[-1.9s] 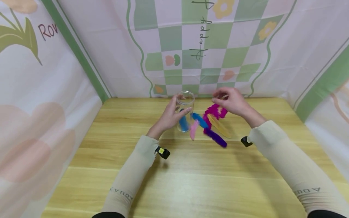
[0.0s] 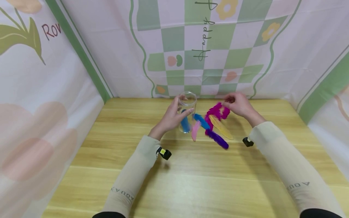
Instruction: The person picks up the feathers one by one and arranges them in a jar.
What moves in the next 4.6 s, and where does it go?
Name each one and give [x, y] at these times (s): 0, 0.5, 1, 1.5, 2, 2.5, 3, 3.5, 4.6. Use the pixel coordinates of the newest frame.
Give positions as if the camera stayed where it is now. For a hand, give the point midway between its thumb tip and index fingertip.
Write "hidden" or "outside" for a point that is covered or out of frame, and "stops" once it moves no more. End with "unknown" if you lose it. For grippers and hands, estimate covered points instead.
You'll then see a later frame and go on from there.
right hand: [230, 101] [232, 103] [233, 104] [235, 108] [235, 111] stops

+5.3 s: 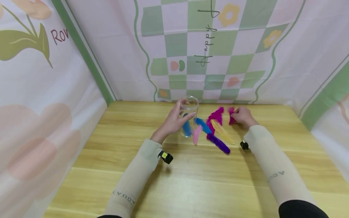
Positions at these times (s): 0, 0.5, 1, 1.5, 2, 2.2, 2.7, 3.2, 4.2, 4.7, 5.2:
magenta feather: [232, 116] [231, 115] [228, 110] [227, 109] [226, 109] [226, 108] [226, 108] [225, 107] [225, 104] [223, 104] [222, 103]
right hand: [240, 118] [237, 114] [236, 110] [236, 110] [234, 109] [234, 108] [234, 108] [233, 107] [232, 105] [230, 104] [230, 103]

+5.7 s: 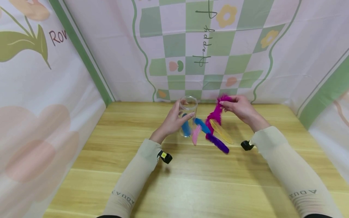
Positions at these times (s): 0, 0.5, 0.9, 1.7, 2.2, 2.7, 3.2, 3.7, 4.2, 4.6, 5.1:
magenta feather: [220, 101] [219, 100] [219, 99] [218, 97] [217, 95] [216, 93] [215, 92] [213, 89] [211, 87] [209, 86] [208, 84]
right hand: [227, 102] [226, 101] [226, 100] [224, 98] [224, 96] [223, 95] [221, 93] [220, 90] [218, 88] [216, 86] [215, 84]

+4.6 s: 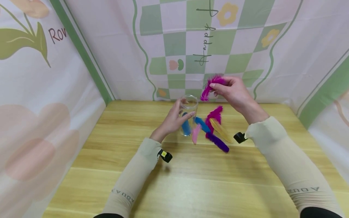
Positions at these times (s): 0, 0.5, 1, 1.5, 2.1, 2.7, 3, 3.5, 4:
magenta feather: [210, 85] [208, 83] [206, 83] [204, 86] [203, 86] [202, 90] [200, 92] [198, 96] [194, 98]
right hand: [216, 85] [215, 83] [213, 84] [212, 86] [211, 85] [210, 90] [208, 92] [206, 97] [202, 98]

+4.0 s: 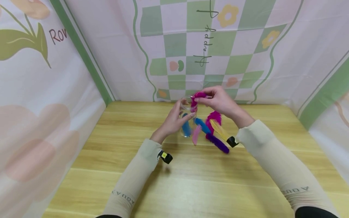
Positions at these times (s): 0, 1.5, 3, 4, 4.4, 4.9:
magenta feather: [195, 99] [184, 129] stops
right hand: [202, 99] [199, 98] [210, 103] [218, 128] [218, 134] [218, 136]

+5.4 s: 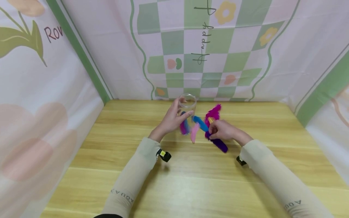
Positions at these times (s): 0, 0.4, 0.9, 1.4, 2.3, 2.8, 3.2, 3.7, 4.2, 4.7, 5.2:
purple feather: [217, 142] [217, 141] [218, 139] [218, 139] [215, 139] [212, 137] [210, 135] [210, 132] [208, 127] [208, 123] [207, 120]
right hand: [218, 136] [218, 136] [218, 135] [219, 134] [218, 131] [218, 131] [217, 127] [216, 125] [216, 120] [216, 116] [215, 113]

